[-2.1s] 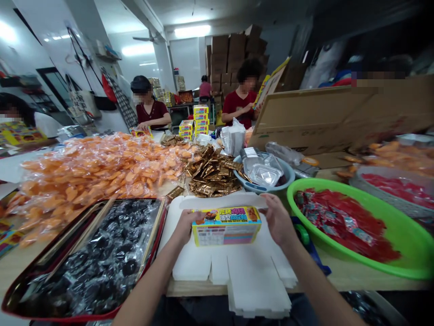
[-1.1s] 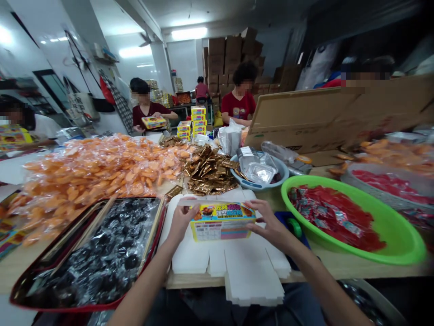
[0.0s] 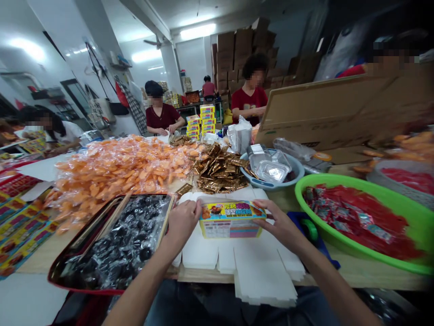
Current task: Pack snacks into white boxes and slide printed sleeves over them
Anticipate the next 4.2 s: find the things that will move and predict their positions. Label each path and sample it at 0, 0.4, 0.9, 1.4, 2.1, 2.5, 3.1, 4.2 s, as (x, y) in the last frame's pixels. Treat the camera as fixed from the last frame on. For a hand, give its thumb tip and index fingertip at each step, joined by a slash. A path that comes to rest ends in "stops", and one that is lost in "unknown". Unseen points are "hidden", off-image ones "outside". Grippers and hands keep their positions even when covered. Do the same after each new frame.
closed colorful snack box: (231, 219) (230, 219) (232, 218) (230, 219) (237, 221) (240, 221) (252, 216) (258, 218)
left hand: (199, 202)/(195, 211) (197, 202)/(192, 211) (201, 206)/(196, 214) (204, 208)/(208, 202) (217, 236)/(220, 220) (223, 231)/(231, 222) (242, 228)/(247, 225) (247, 230)/(249, 231)
right hand: (256, 217)/(254, 204) (255, 217)/(254, 203) (256, 217)/(255, 203) (251, 205)/(255, 204) (263, 215)/(257, 208) (262, 217)/(256, 207) (264, 203)/(264, 195) (284, 203)/(281, 192)

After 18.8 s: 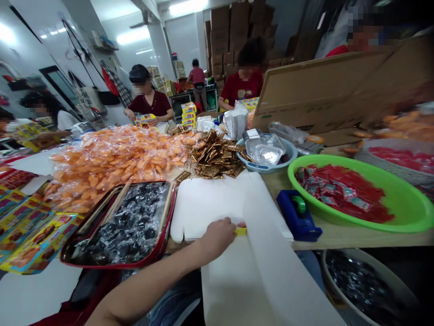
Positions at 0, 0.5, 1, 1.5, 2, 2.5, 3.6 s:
open white box with yellow sides: (241, 272) (241, 272) (223, 211) (231, 201) (231, 199) (227, 200) (227, 201)
wrapped wooden chopsticks: hidden hidden hidden hidden (132, 181) (235, 213) (229, 207)
left hand: (232, 232)/(232, 232) (234, 229)/(234, 232) (199, 201)/(198, 200) (167, 201)/(161, 202) (132, 185)/(135, 192) (222, 209)/(228, 205) (183, 210)/(189, 201)

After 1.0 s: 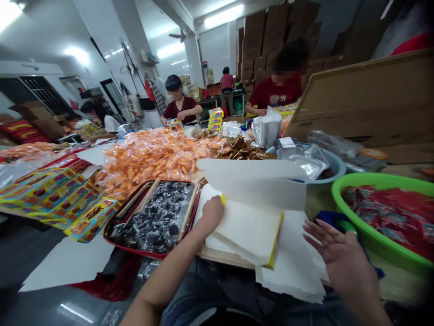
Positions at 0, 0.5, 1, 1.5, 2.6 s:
open white box with yellow sides: (248, 222) (258, 212) (258, 211) (253, 210) (253, 212)
wrapped wooden chopsticks: hidden hidden (164, 179) (263, 227) (256, 219)
left hand: (222, 206)/(221, 205) (191, 201)/(185, 202) (164, 182)/(165, 188) (248, 219)/(256, 217) (206, 213)/(213, 205)
right hand: (329, 227)/(309, 217) (288, 232)/(286, 211) (286, 229)/(286, 211) (284, 228)/(282, 209) (318, 159)/(315, 162)

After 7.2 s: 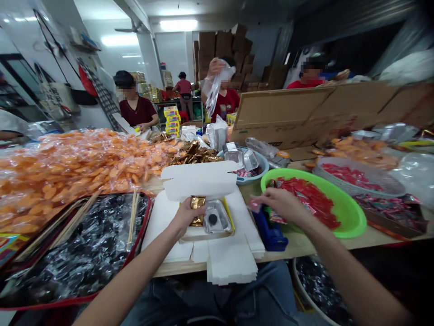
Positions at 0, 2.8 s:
gold foil packet: (197, 210) (229, 219)

